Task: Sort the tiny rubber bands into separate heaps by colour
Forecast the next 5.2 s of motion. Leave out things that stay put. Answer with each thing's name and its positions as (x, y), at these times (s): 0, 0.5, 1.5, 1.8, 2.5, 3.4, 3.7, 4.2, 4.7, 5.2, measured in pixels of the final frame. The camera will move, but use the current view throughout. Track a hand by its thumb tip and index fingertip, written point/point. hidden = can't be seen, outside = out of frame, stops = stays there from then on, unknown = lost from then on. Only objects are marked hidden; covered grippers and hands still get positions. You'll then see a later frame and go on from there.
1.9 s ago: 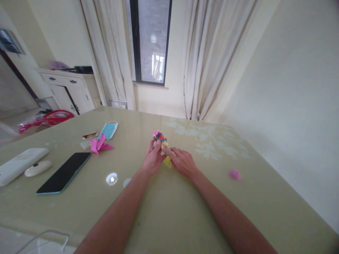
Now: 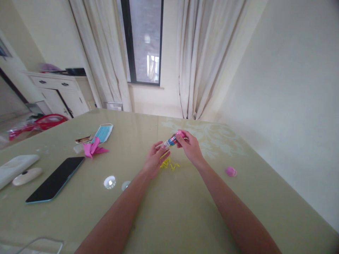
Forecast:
left hand: (165, 145)/(163, 144) (166, 146)/(164, 144) (177, 155)/(172, 146) (179, 155)/(174, 145) (177, 152)/(173, 145) (175, 151)/(172, 147) (175, 151)/(172, 149) (174, 149)/(169, 147) (176, 151)/(175, 146) (175, 150)/(172, 150)
right hand: (175, 134)/(175, 132) (174, 138)/(179, 122) (175, 137)/(175, 129) (177, 136)/(177, 130) (176, 137)/(177, 129) (178, 137)/(180, 130) stops

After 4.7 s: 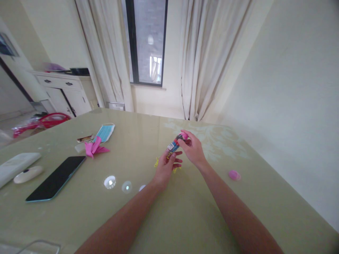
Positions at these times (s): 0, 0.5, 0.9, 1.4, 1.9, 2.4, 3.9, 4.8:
left hand: (178, 152)/(177, 148) (177, 151)/(174, 151) (176, 151)/(170, 152) (177, 151)/(176, 149) (178, 153)/(172, 146) (179, 153)/(175, 148) (180, 156)/(176, 147) (182, 157)/(178, 146)

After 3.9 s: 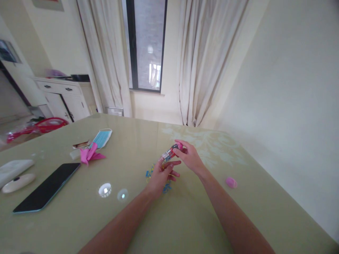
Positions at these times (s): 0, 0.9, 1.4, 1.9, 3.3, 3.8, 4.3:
left hand: (177, 163)/(173, 153) (179, 164)/(175, 152) (179, 165)/(175, 152) (174, 165)/(175, 155) (171, 158)/(170, 152) (176, 160)/(175, 152) (172, 157)/(171, 153)

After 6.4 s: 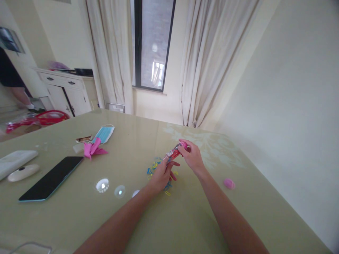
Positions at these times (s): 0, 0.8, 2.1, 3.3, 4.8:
clear plastic tube of coloured bands: (175, 152) (184, 154) (176, 151) stops
left hand: (174, 161)/(176, 156) (184, 172)/(187, 161) (174, 156)/(169, 158) (170, 157)/(167, 155) (169, 155)/(164, 156)
right hand: (179, 146)/(178, 141) (185, 142)/(183, 144) unknown

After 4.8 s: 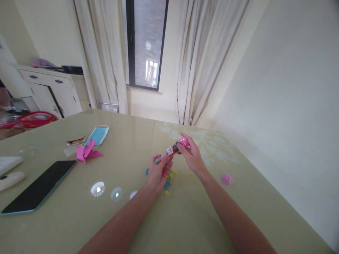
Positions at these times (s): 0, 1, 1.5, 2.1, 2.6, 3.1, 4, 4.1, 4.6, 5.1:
left hand: (168, 155)/(162, 156) (172, 157)/(176, 155) (179, 163)/(180, 156) (185, 170)/(183, 157) (182, 166)/(182, 157) (175, 160)/(175, 158) (173, 158)/(169, 152) (173, 158)/(169, 150) (179, 160)/(178, 161) (177, 160)/(173, 159)
right hand: (178, 145)/(180, 134) (179, 143)/(179, 138) (177, 146)/(176, 139) (178, 148)/(175, 139) (182, 143)/(180, 139) (182, 141)/(180, 139) (183, 140)/(182, 138) (182, 141)/(181, 139) (179, 146)/(177, 142) (182, 143)/(181, 141)

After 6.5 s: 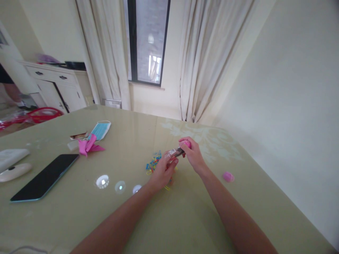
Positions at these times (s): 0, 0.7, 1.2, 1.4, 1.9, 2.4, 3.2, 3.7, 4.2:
clear plastic tube of coloured bands: (179, 150) (182, 143) (172, 149) (167, 146) (164, 144) (164, 144) (163, 143) (169, 145) (163, 144)
left hand: (178, 159)/(179, 154) (176, 154)/(172, 152) (173, 155)/(171, 151) (170, 149)/(168, 149) (165, 145)/(166, 147) (166, 146)/(166, 147) (165, 147)/(166, 146) (169, 151)/(170, 149) (164, 147)/(164, 146)
right hand: (179, 143)/(179, 143) (184, 138)/(189, 135) (172, 146)/(175, 137) (177, 145)/(178, 141) (167, 167)/(163, 152) (167, 166)/(164, 154) (168, 164)/(163, 152) (168, 166)/(166, 150) (166, 167)/(163, 156)

